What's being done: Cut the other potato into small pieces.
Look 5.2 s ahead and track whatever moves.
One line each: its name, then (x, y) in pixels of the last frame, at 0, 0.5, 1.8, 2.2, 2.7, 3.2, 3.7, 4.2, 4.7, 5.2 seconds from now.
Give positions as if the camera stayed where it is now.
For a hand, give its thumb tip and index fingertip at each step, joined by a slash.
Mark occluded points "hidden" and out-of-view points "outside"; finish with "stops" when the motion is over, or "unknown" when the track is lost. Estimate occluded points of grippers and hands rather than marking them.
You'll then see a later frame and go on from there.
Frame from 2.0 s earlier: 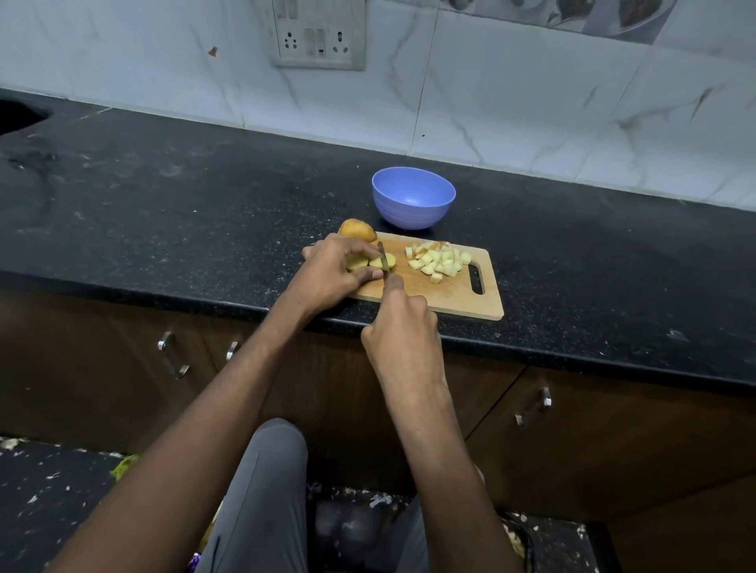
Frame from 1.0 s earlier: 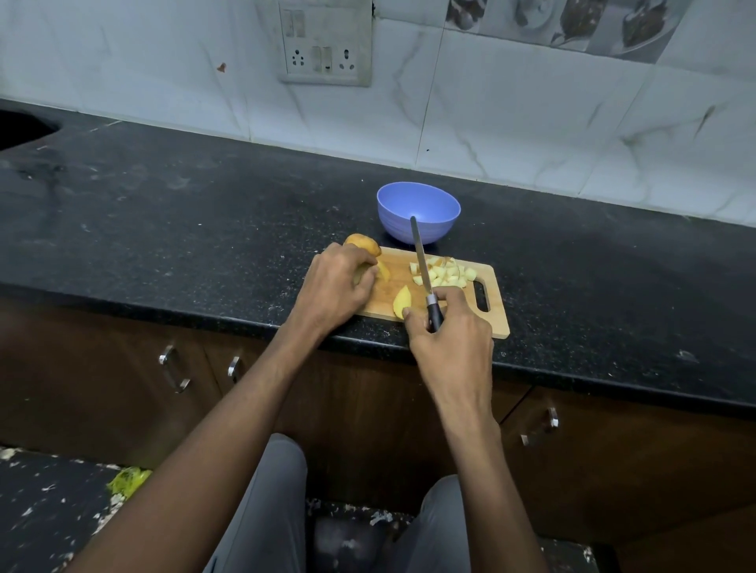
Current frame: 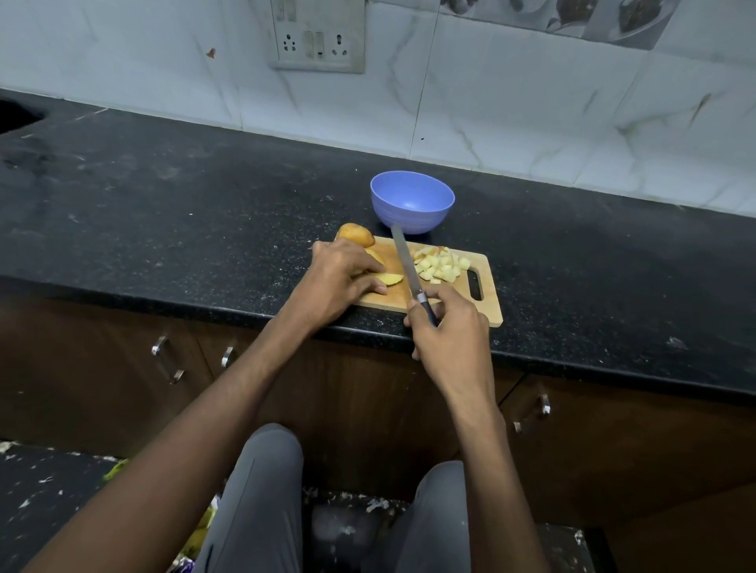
kitchen knife with black handle: (413, 281) (405, 311) (403, 304) (408, 311) (414, 311) (408, 310) (401, 313) (408, 312) (409, 313) (467, 271)
potato wedge: (389, 279) (386, 277) (387, 278) (387, 277) (392, 278) (393, 279) (393, 278) (388, 279) (390, 279) (405, 277)
left hand: (384, 286)/(382, 271) (382, 283)/(380, 266) (380, 281)/(380, 268) (380, 280)/(379, 268) (383, 285)/(380, 273) (384, 284)/(383, 273) (381, 281)/(381, 268) (383, 284)/(379, 277) (377, 279)/(381, 273) (396, 265)/(398, 258)
right hand: (415, 299)/(412, 293) (407, 328)/(409, 309) (403, 321)/(404, 308) (405, 324)/(398, 314) (417, 330)/(413, 322) (410, 331)/(412, 308) (408, 344)/(405, 334) (411, 337)/(404, 317) (412, 340)/(406, 320) (466, 296)/(469, 268)

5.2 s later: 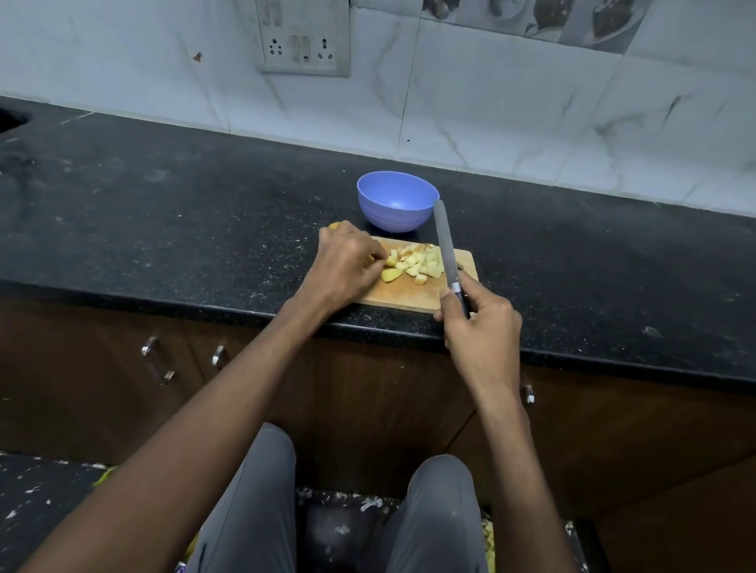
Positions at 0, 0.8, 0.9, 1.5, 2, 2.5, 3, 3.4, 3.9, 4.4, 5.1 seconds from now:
kitchen knife with black handle: (450, 265) (454, 244) (454, 244) (489, 238) (474, 221) (451, 223) (445, 222) (462, 220) (449, 220) (446, 218) (484, 205)
pile of diced potato: (416, 261) (416, 261) (416, 261) (416, 261) (444, 256) (443, 257) (441, 258) (440, 259) (433, 256) (427, 254) (423, 254)
left hand: (382, 261)/(385, 255) (387, 262)/(387, 243) (392, 260)/(387, 243) (384, 271)/(379, 244) (418, 232)/(409, 256) (430, 214)/(435, 250) (433, 199)/(448, 235) (428, 191)/(445, 230) (428, 190)/(428, 227) (443, 192)/(437, 236) (360, 260)/(372, 243)
right hand: (449, 289)/(452, 262) (449, 261)/(447, 245) (450, 261)/(448, 246) (469, 257)/(471, 249) (463, 224)/(459, 226) (443, 229)/(440, 238) (440, 226)/(438, 234) (450, 223)/(446, 230) (442, 224)/(439, 229) (437, 222)/(438, 226) (467, 215)/(462, 211)

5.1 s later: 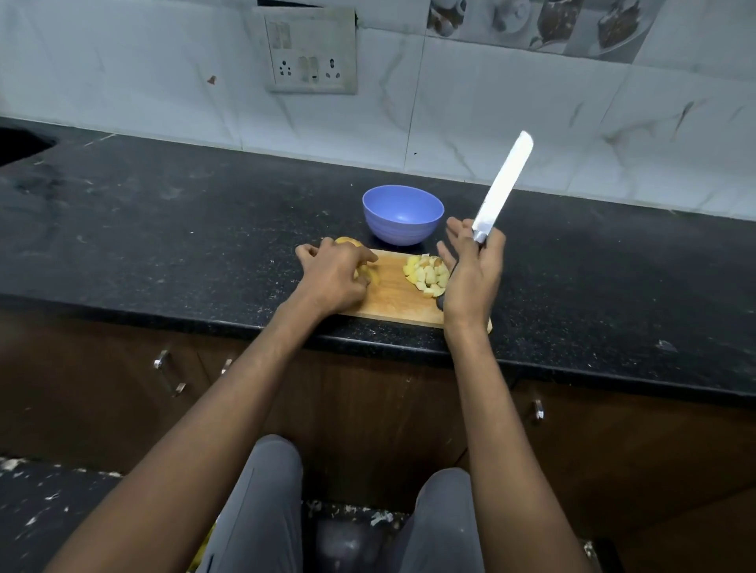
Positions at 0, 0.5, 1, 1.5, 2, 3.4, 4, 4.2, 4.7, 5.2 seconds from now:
kitchen knife with black handle: (487, 220) (452, 237) (394, 259) (412, 292) (400, 297) (394, 295) (390, 301) (395, 312) (387, 296) (381, 298)
narrow potato strip: (369, 273) (381, 284) (379, 277) (386, 276) (388, 278) (387, 278) (380, 278) stops
left hand: (365, 275)/(377, 257) (366, 273)/(378, 277) (371, 263)/(383, 270) (380, 274)/(379, 267) (380, 273)/(383, 265) (378, 272)/(377, 265) (371, 275)/(376, 265) stops
right hand: (470, 230)/(465, 226) (441, 257)/(438, 247) (398, 279)/(393, 272) (414, 311)/(422, 271) (402, 325)/(411, 283) (393, 321)/(400, 283) (390, 327)/(399, 289) (397, 324)/(401, 292) (389, 328)/(399, 285) (383, 320)/(389, 285)

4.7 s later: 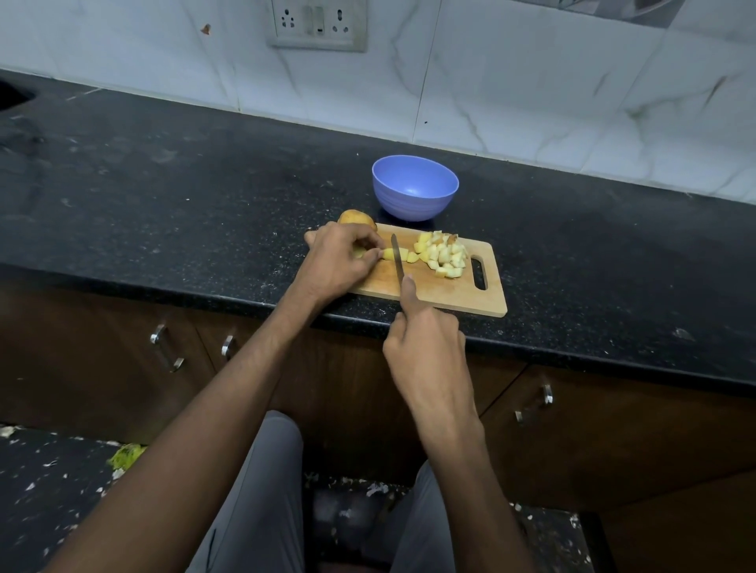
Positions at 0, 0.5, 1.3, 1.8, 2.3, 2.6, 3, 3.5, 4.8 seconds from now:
kitchen knife with black handle: (400, 274) (394, 276) (497, 224) (499, 239) stops
left hand: (380, 248)/(385, 246) (381, 249)/(387, 247) (407, 254)/(411, 243) (409, 258)/(414, 247) (421, 240)/(433, 226) (422, 230)/(430, 212) (442, 231)/(449, 219) (436, 224)/(454, 220) (436, 279)/(449, 253)
right hand: (402, 308)/(413, 263) (395, 300)/(402, 263) (489, 239)/(508, 205) (491, 250)/(513, 221) (491, 251)/(512, 224) (492, 252)/(511, 222) (492, 250)/(508, 222) (492, 250)/(502, 222) (490, 251)/(492, 227)

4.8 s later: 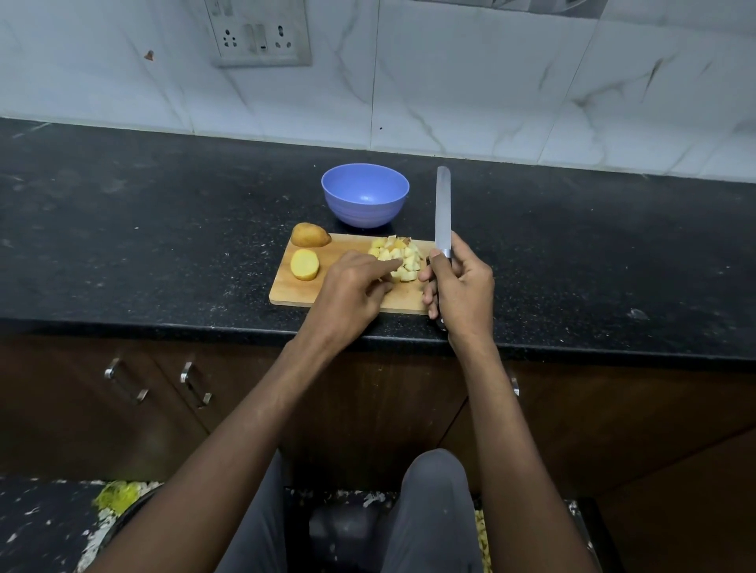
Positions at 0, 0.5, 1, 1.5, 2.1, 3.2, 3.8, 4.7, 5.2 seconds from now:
kitchen knife with black handle: (443, 240) (450, 239) (443, 242) (434, 244) (388, 257) (341, 273) (342, 272) (348, 265) (326, 273)
thick round potato slice: (305, 263) (305, 263) (303, 263) (332, 265) stops
pile of diced potato: (400, 258) (400, 260) (380, 257) stops
left hand: (387, 284)/(398, 257) (382, 279)/(387, 239) (316, 284)/(299, 241) (347, 280)/(328, 237) (341, 280)/(332, 235) (340, 276)/(339, 251) (337, 277)/(341, 251) (329, 280)/(327, 242) (321, 272)/(328, 255)
right hand: (438, 251)/(437, 227) (438, 251)/(436, 234) (434, 255)/(430, 242) (426, 255)/(421, 250) (390, 276)/(379, 258) (342, 312)/(353, 260) (338, 319)/(355, 262) (343, 300)/(357, 256) (325, 316)/(342, 264)

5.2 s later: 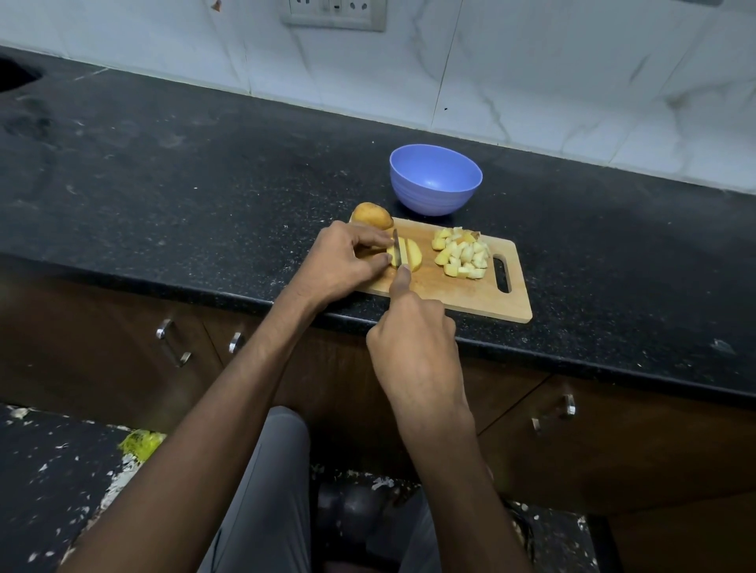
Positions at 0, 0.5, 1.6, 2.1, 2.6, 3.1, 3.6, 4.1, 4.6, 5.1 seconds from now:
kitchen knife with black handle: (399, 261) (401, 261) (406, 271) (418, 231) (415, 213) (435, 231) (431, 285) (418, 290) (418, 294) (408, 288)
left hand: (385, 258)/(394, 241) (385, 259)/(396, 241) (377, 253)/(393, 226) (391, 259)/(395, 232) (377, 249)/(376, 241) (392, 260)/(395, 249) (391, 261)/(397, 251) (386, 263)/(396, 251) (384, 263)/(387, 244) (383, 261)/(385, 242)
right hand: (394, 307)/(416, 253) (398, 308)/(417, 251) (396, 287)/(403, 253) (397, 265)/(421, 241) (413, 244)/(419, 224) (427, 248)/(425, 253) (430, 315)/(444, 260) (417, 335)/(430, 280) (420, 320)/(426, 275) (413, 326)/(421, 273)

